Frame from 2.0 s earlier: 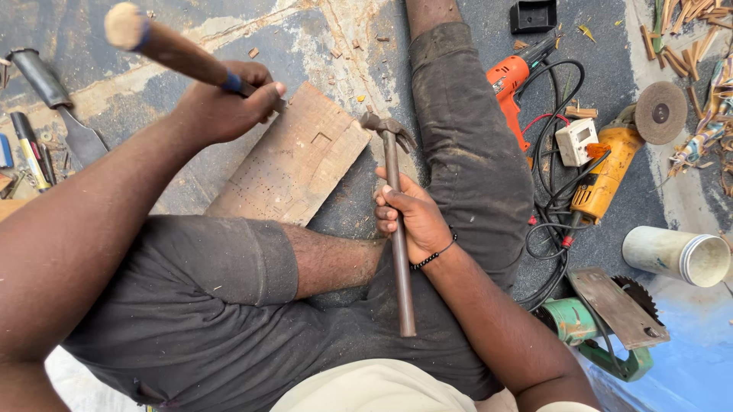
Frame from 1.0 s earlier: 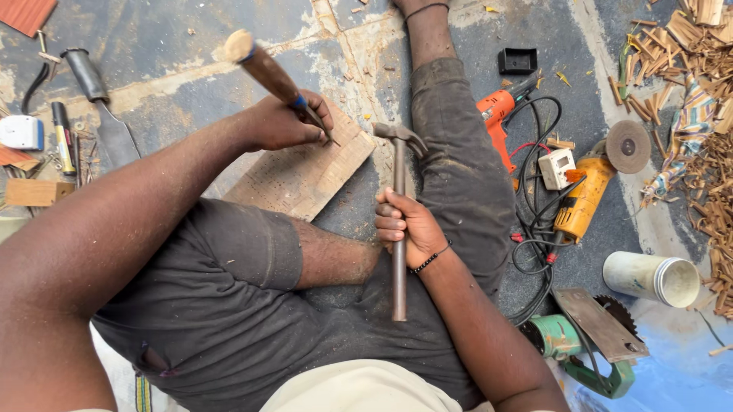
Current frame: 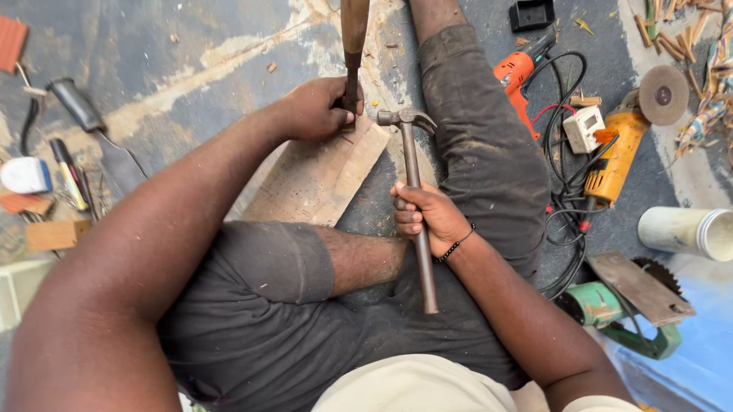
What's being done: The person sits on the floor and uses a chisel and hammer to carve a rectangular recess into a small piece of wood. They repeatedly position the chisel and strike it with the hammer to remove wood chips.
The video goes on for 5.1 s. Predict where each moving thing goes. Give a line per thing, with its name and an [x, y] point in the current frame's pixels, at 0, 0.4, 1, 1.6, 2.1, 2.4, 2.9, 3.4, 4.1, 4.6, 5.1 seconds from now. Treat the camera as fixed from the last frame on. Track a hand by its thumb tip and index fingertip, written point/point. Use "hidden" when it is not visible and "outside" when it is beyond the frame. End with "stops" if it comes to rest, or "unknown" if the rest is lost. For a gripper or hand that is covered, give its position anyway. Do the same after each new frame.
wooden-handled chisel: [353, 48] [355, 52] [377, 59] [391, 66] [382, 52] [384, 53] [382, 50] [387, 49] [383, 55] [377, 36] [369, 37]
metal claw hammer: [417, 209] [413, 211] [415, 213] [462, 180] [559, 71] [527, 22] outside outside [542, 29] [517, 57] [481, 141]
left hand: [349, 122]/[354, 111] [343, 126]/[348, 120] [344, 127]/[349, 118] [342, 127]/[349, 119] [348, 124]/[349, 117] [346, 123]/[351, 115] [344, 125]/[349, 114] [345, 123]/[349, 114] [342, 123]/[348, 110] [354, 118]/[361, 97] [355, 115]/[352, 100]
right hand: [401, 188]/[397, 192] [399, 185]/[393, 192] [401, 186]/[392, 192] [447, 189]/[447, 194] [518, 78]/[523, 85] [514, 41]/[528, 45] [527, 13]/[546, 12] [521, 17]/[543, 7] [509, 33]/[524, 40] [498, 69]/[505, 83] [474, 106]/[476, 120]

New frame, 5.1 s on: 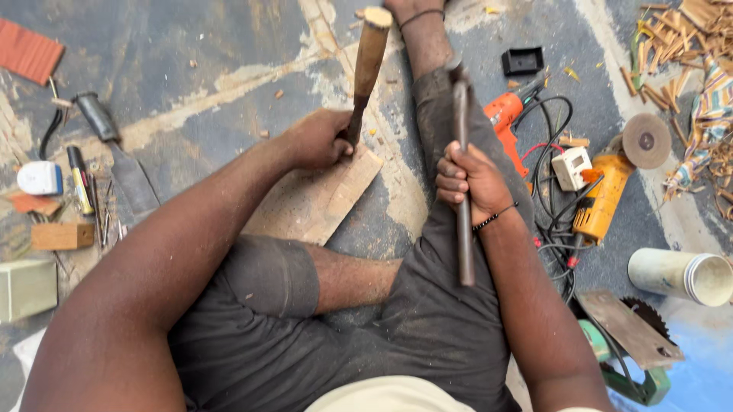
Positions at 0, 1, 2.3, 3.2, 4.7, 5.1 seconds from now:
wooden-handled chisel: [365, 80] [376, 96] [372, 101] [363, 106] [379, 108] [379, 106]
metal claw hammer: [463, 174] [554, 89] [527, 77] [501, 73] [459, 167] [503, 165]
left hand: [349, 147]/[348, 133] [346, 152]/[348, 146] [343, 154]/[346, 145] [342, 155]/[342, 151] [347, 153]/[349, 150] [346, 152]/[349, 148]
right hand: [456, 143]/[458, 155] [539, 74]/[539, 86] [500, 79]/[516, 87] [487, 95]/[507, 96] [452, 153]/[444, 155] [484, 158]/[482, 154]

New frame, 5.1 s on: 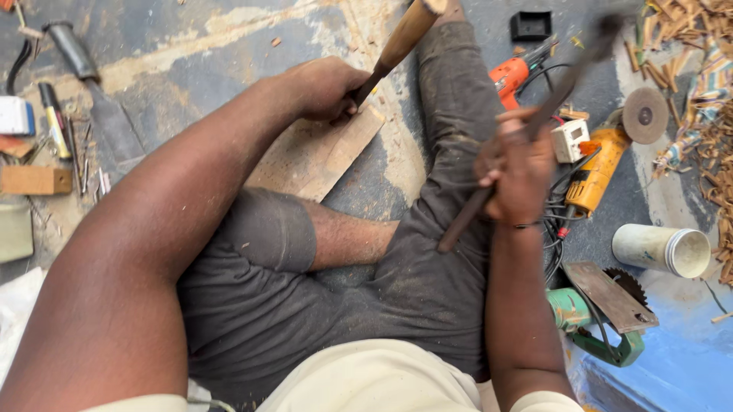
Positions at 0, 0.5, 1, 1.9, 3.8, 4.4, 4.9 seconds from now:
wooden-handled chisel: [392, 55] [392, 58] [389, 53] [277, 44] [302, 43] [315, 37] [315, 48]
metal claw hammer: [529, 132] [557, 72] [514, 72] [461, 153] hidden [446, 40] outside
left hand: [349, 106]/[353, 102] [346, 106]/[356, 100] [351, 107]/[356, 102] [334, 102]/[331, 100] [330, 93]/[333, 86] [334, 97]/[335, 91] [342, 104]/[335, 96]
right hand: [509, 123]/[507, 118] [531, 82]/[541, 84] [511, 89]/[516, 80] [449, 133]/[442, 136] outside/[422, 3] [433, 20]/[438, 38] outside

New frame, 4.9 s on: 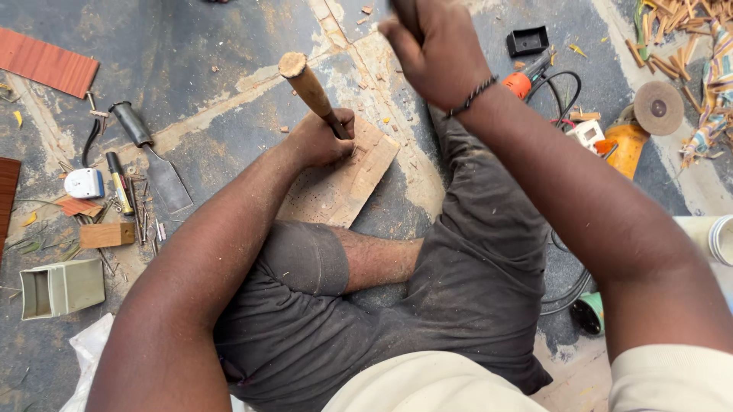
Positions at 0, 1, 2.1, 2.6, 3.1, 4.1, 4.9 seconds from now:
wooden-handled chisel: [317, 101] [340, 87] [356, 81] [361, 80] [360, 83] [361, 76] [312, 89]
metal claw hammer: [407, 16] [533, 97] [540, 83] [570, 88] [505, 56] [449, 112] [441, 151]
left hand: [349, 147]/[342, 141] [343, 145]/[337, 139] [348, 140]/[345, 127] [348, 144]/[346, 128] [351, 145]/[345, 132] [345, 147]/[345, 137] [336, 138]/[334, 128]
right hand: [387, 27]/[402, 20] [524, 104]/[504, 91] [491, 111]/[490, 106] [527, 114]/[511, 110] [483, 86]/[501, 87] [437, 129]/[444, 137] [432, 149]/[434, 157]

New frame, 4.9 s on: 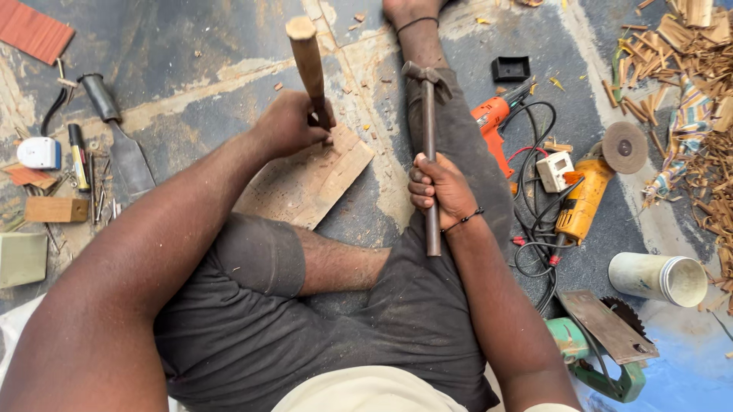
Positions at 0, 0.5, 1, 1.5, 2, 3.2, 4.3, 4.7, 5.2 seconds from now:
wooden-handled chisel: [313, 82] [295, 101] [295, 94] [297, 96] [299, 97] [321, 101] [328, 87] [347, 80] [359, 74]
metal claw hammer: [429, 158] [426, 161] [426, 162] [426, 160] [425, 161] [453, 73] [430, 161] [430, 162] [442, 153]
left hand: [330, 133]/[329, 123] [331, 145]/[320, 137] [330, 143]/[315, 132] [332, 146]/[319, 134] [333, 145]/[319, 134] [329, 143]/[324, 131] [343, 123]/[346, 126] [338, 134]/[340, 132] [342, 132]/[342, 128]
right hand: [421, 155]/[422, 163] [415, 160]/[420, 165] [415, 159]/[421, 163] [414, 158]/[421, 162] [412, 158]/[419, 162] [440, 103]/[465, 98] [425, 159]/[422, 168] [425, 158]/[423, 167] [427, 164]/[432, 166]

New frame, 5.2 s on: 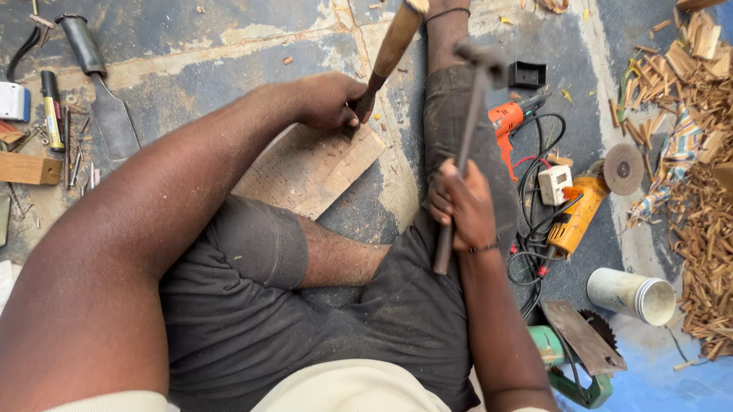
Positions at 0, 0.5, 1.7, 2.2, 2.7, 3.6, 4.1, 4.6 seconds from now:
wooden-handled chisel: [384, 66] [385, 73] [367, 92] [360, 67] [369, 84] [333, 82] [332, 88] [339, 92]
metal claw hammer: [462, 160] [496, 110] [446, 171] [438, 174] stops
left hand: [358, 124]/[358, 120] [356, 126]/[356, 124] [338, 120]/[350, 124] [353, 96]/[359, 100] [364, 131]/[365, 121] [356, 135]/[356, 125] [354, 140]/[352, 132] [353, 141]/[352, 133]
right hand: [445, 170]/[449, 172] [489, 148]/[506, 144] [434, 174]/[434, 180] [430, 171]/[426, 179] stops

